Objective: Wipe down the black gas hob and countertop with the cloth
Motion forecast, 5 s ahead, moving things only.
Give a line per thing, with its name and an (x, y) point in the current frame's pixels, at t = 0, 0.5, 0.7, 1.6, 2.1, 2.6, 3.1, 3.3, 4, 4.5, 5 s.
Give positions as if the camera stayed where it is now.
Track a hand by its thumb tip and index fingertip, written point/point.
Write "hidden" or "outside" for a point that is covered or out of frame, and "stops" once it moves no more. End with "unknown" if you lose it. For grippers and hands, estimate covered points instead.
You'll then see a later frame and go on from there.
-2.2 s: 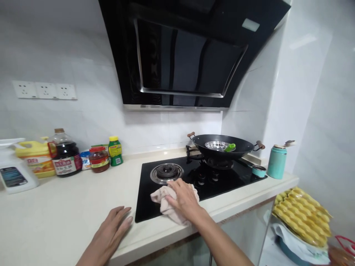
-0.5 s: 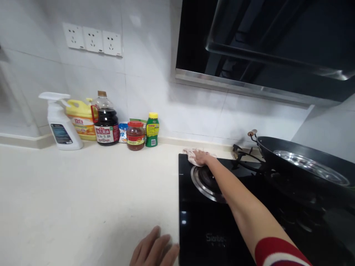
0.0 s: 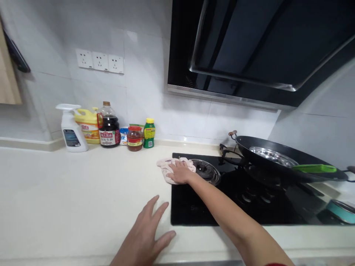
pale pink cloth: (175, 170) (184, 212) (198, 222) (253, 227) (210, 226) (163, 230) (217, 221) (248, 222) (278, 234) (219, 243) (161, 249)
left hand: (167, 231)/(167, 205) (168, 230)/(167, 200) (185, 234)/(183, 202) (297, 254)/(270, 219) (227, 238)/(224, 219) (170, 230)/(177, 219) (235, 232)/(235, 212) (274, 243)/(269, 220) outside/(307, 253) outside/(241, 251) outside/(177, 255)
right hand: (166, 175)/(169, 165) (176, 222)/(174, 199) (206, 202)/(197, 190) (278, 210)/(259, 204) (271, 209)/(257, 206) (288, 210)/(269, 206) (300, 210)/(291, 209) (302, 210)/(290, 209) (303, 211)/(287, 209) (298, 211)/(286, 211) (291, 211)/(283, 211)

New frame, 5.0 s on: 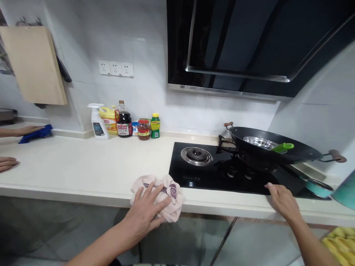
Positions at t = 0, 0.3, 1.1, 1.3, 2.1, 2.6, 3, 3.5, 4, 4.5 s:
pale pink cloth: (159, 197) (158, 195) (151, 198) (113, 195) (127, 194) (188, 198) (188, 200) (182, 197) (241, 206) (273, 198)
left hand: (157, 214)/(169, 200) (160, 212)/(175, 193) (162, 217)/(165, 201) (119, 212)/(124, 197) (133, 207)/(139, 192) (201, 208)/(205, 195) (176, 200)/(185, 191) (164, 184)/(163, 179) unknown
right hand: (267, 185)/(264, 187) (267, 186)/(264, 188) (267, 188)/(267, 189) (267, 188)/(267, 189) (265, 185)/(265, 188) (207, 210)/(208, 195) (184, 223)/(190, 191) (182, 216)/(184, 193) (248, 212)/(247, 199) (263, 191)/(268, 189)

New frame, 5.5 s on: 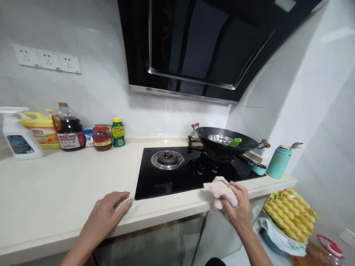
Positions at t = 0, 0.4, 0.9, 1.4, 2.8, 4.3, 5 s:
pale pink cloth: (221, 192) (208, 196) (159, 215) (204, 169) (229, 180) (179, 169) (198, 188)
right hand: (223, 198)/(226, 187) (209, 202)/(214, 192) (155, 227)/(159, 210) (207, 161)/(211, 156) (225, 176)/(231, 165) (169, 174)/(176, 162) (192, 185)/(195, 182)

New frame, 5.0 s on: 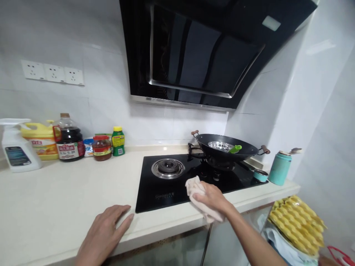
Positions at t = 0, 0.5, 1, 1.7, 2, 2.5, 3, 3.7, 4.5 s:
pale pink cloth: (202, 198) (219, 186) (231, 200) (227, 195) (196, 202) (188, 183) (186, 183) (170, 158) (145, 183)
left hand: (131, 216)/(131, 210) (131, 216)/(131, 210) (132, 216)/(131, 211) (133, 216)/(131, 209) (132, 217)/(132, 211) (132, 211)/(134, 208) (139, 183)/(141, 180) (141, 190)/(143, 190) (128, 176)/(130, 174)
right hand: (195, 195)/(198, 191) (211, 180)/(208, 172) (229, 189)/(223, 182) (219, 188)/(220, 185) (187, 196)/(188, 193) (180, 177)/(182, 170) (182, 180)/(185, 171) (168, 160)/(170, 155) (151, 194)/(145, 182)

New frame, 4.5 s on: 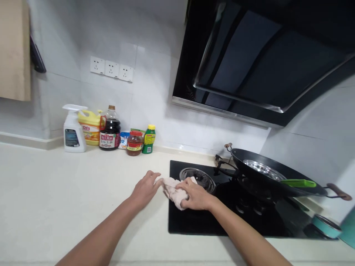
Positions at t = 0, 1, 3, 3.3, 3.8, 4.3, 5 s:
pale pink cloth: (176, 191) (199, 214) (169, 169) (175, 190) (177, 227) (191, 226) (215, 199)
left hand: (161, 179)/(161, 176) (165, 180)/(166, 182) (165, 185)/(164, 185) (165, 181)/(166, 178) (184, 201)/(182, 201) (202, 244)/(196, 213) (220, 198)/(222, 191)
right hand: (182, 206)/(175, 189) (214, 198)/(206, 196) (163, 169)/(161, 168) (163, 194)/(159, 188) (171, 235)/(170, 215) (267, 223)/(261, 221) (280, 221)/(275, 224)

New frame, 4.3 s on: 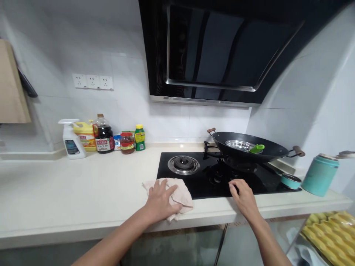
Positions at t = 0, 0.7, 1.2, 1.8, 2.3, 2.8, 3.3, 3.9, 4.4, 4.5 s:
pale pink cloth: (171, 197) (195, 177) (208, 165) (203, 190) (208, 198) (242, 200) (244, 202) (246, 203) (161, 212) (155, 213)
left hand: (178, 206)/(176, 188) (199, 175)/(202, 170) (217, 167)/(219, 167) (207, 193)/(210, 189) (210, 222)/(207, 182) (164, 200)/(163, 192) (165, 204)/(165, 194) (166, 200)/(166, 189) (155, 194)/(160, 185) (152, 196)/(157, 186)
right hand: (231, 186)/(229, 185) (246, 184)/(244, 187) (250, 182)/(247, 186) (250, 183)/(248, 186) (201, 204)/(201, 179) (249, 202)/(244, 193) unknown

